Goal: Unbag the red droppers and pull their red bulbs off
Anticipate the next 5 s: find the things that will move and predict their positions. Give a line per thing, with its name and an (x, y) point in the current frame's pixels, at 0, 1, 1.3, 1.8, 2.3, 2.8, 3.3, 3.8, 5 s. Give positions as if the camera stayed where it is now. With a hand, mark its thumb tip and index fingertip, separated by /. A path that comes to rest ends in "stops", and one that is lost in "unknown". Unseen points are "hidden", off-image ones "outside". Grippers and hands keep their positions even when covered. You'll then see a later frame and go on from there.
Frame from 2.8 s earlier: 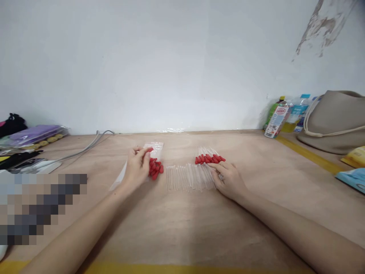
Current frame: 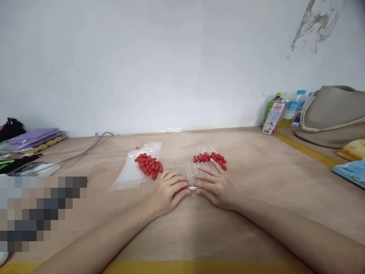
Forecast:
red rubber bulb: (185, 187) (186, 194) (186, 193) (145, 152) hidden hidden hidden hidden hidden
clear glass dropper tube: (195, 188) (194, 193) (194, 193) (214, 166) (213, 170) hidden hidden hidden hidden
red rubber bulb: hidden hidden hidden hidden hidden hidden (195, 158) (195, 158) (189, 186)
left hand: (188, 191)/(191, 186) (188, 194)/(190, 194) (186, 194)/(189, 195) (146, 156)/(148, 150) (154, 161)/(153, 158) (205, 192)/(204, 171) (193, 164)/(191, 163) (195, 154)/(192, 157) (191, 188)/(195, 184)
right hand: (198, 190)/(193, 185) (201, 195)/(192, 192) (207, 193)/(195, 191) (217, 168)/(212, 165) (216, 167)/(212, 166) (209, 174)/(208, 170) (209, 172)/(209, 169) (213, 171)/(211, 170) (199, 190)/(191, 182)

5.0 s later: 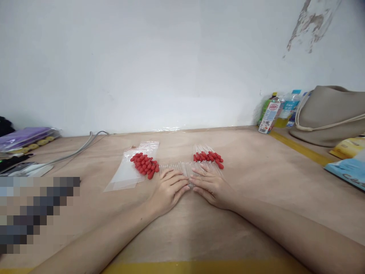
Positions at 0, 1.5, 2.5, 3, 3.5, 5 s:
red rubber bulb: (185, 185) (139, 151) hidden hidden hidden hidden
clear glass dropper tube: (192, 186) (205, 170) hidden hidden hidden hidden
red rubber bulb: hidden hidden hidden (194, 158) hidden (185, 188)
left hand: (188, 187)/(192, 183) (137, 153)/(136, 150) (190, 156)/(186, 158) (197, 156)/(192, 159) unknown
right hand: (196, 189)/(188, 182) (205, 167)/(202, 169) (206, 174)/(206, 170) (208, 173)/(206, 171) (209, 173)/(206, 170) (196, 191)/(189, 186)

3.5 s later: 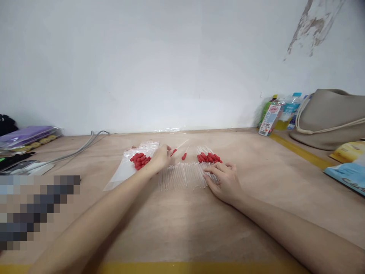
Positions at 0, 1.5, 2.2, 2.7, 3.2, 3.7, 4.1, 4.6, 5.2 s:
red rubber bulb: hidden (183, 189) (182, 193) (157, 165) (156, 163) hidden hidden hidden hidden
clear glass dropper tube: hidden (190, 189) (189, 192) (205, 172) (209, 171) (206, 172) hidden hidden hidden
red rubber bulb: (184, 156) (184, 156) (184, 156) (184, 156) (184, 156) (184, 156) (177, 154) (174, 159) (176, 184)
clear glass dropper tube: (189, 148) (189, 148) (189, 148) (189, 148) (189, 148) (189, 148) (185, 148) (186, 156) (186, 184)
right hand: (208, 174)/(205, 172) (194, 192)/(187, 187) (202, 193)/(190, 189) (209, 174)/(203, 167) (211, 169)/(205, 166) (206, 170)/(203, 169) (200, 178)/(201, 168) (205, 173)/(204, 158) (193, 188)/(187, 181)

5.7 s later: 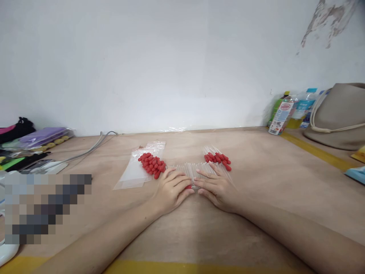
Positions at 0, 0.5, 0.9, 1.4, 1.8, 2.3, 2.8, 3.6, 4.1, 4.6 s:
red rubber bulb: (189, 186) (190, 192) (189, 194) (160, 163) (145, 148) hidden hidden hidden hidden hidden
clear glass dropper tube: (196, 187) (196, 193) (197, 194) (207, 175) (216, 170) (213, 172) hidden hidden hidden hidden
red rubber bulb: hidden hidden hidden hidden hidden hidden hidden (209, 156) (194, 155) (188, 184)
clear glass dropper tube: hidden hidden hidden hidden hidden hidden hidden hidden (200, 148) (201, 184)
left hand: (192, 190)/(193, 185) (191, 194)/(191, 194) (191, 195)/(191, 196) (155, 159)/(158, 158) (147, 150)/(144, 150) (143, 146)/(142, 150) (197, 190)/(199, 170) (217, 156)/(208, 157) (193, 157)/(190, 162) (184, 186)/(184, 184)
right hand: (200, 190)/(192, 184) (203, 195)/(195, 192) (206, 196)/(197, 192) (214, 178)/(208, 172) (217, 172)/(211, 167) (214, 169)/(209, 168) (205, 173)/(205, 170) (218, 170)/(219, 176) (218, 169)/(216, 167) (202, 185)/(197, 176)

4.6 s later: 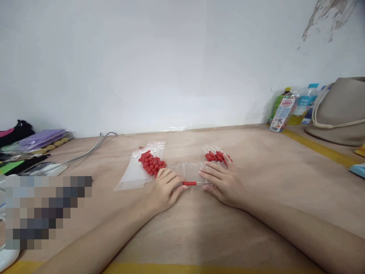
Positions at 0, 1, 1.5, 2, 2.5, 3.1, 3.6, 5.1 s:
red rubber bulb: (189, 183) (192, 188) (177, 176) (146, 146) hidden hidden hidden hidden
clear glass dropper tube: (203, 183) (199, 189) (206, 179) (204, 161) (201, 172) hidden hidden hidden
red rubber bulb: hidden hidden hidden hidden hidden hidden (209, 155) (195, 186)
left hand: (185, 185)/(185, 183) (193, 189)/(196, 189) (176, 174)/(179, 172) (147, 146)/(143, 146) (147, 148)/(145, 150) (170, 148)/(169, 147) (216, 159)/(207, 159) (196, 188)/(199, 185)
right hand: (203, 185)/(199, 176) (205, 192)/(197, 187) (213, 183)/(205, 178) (209, 164)/(203, 164) (202, 174)/(202, 175) (211, 170)/(207, 169) (216, 174)/(212, 175) (202, 190)/(197, 184)

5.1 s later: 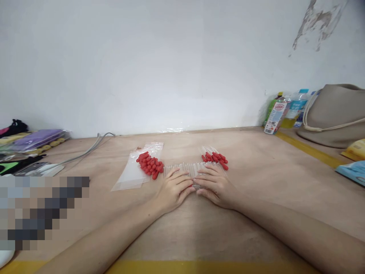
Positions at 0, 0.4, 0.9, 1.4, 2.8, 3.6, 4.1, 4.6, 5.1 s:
red rubber bulb: (191, 186) (191, 190) (191, 192) (182, 180) hidden hidden hidden hidden hidden
clear glass dropper tube: (197, 186) (196, 190) (199, 192) (215, 166) (214, 175) hidden hidden hidden hidden
red-bulbed glass dropper: hidden hidden hidden hidden hidden (210, 154) (204, 150) (194, 183) (194, 185)
left hand: (193, 188)/(195, 185) (191, 191)/(194, 191) (192, 193)/(194, 193) (180, 180)/(183, 180) (137, 143)/(139, 146) (216, 159)/(208, 157) (204, 149)/(202, 155) (179, 182)/(183, 184) (193, 190)/(195, 183)
right hand: (199, 190)/(193, 183) (201, 194)/(194, 189) (209, 194)/(199, 190) (221, 171)/(214, 165) (213, 174)/(214, 169) (217, 171)/(215, 173) (217, 170)/(214, 172) (207, 185)/(201, 170) (206, 187)/(200, 183)

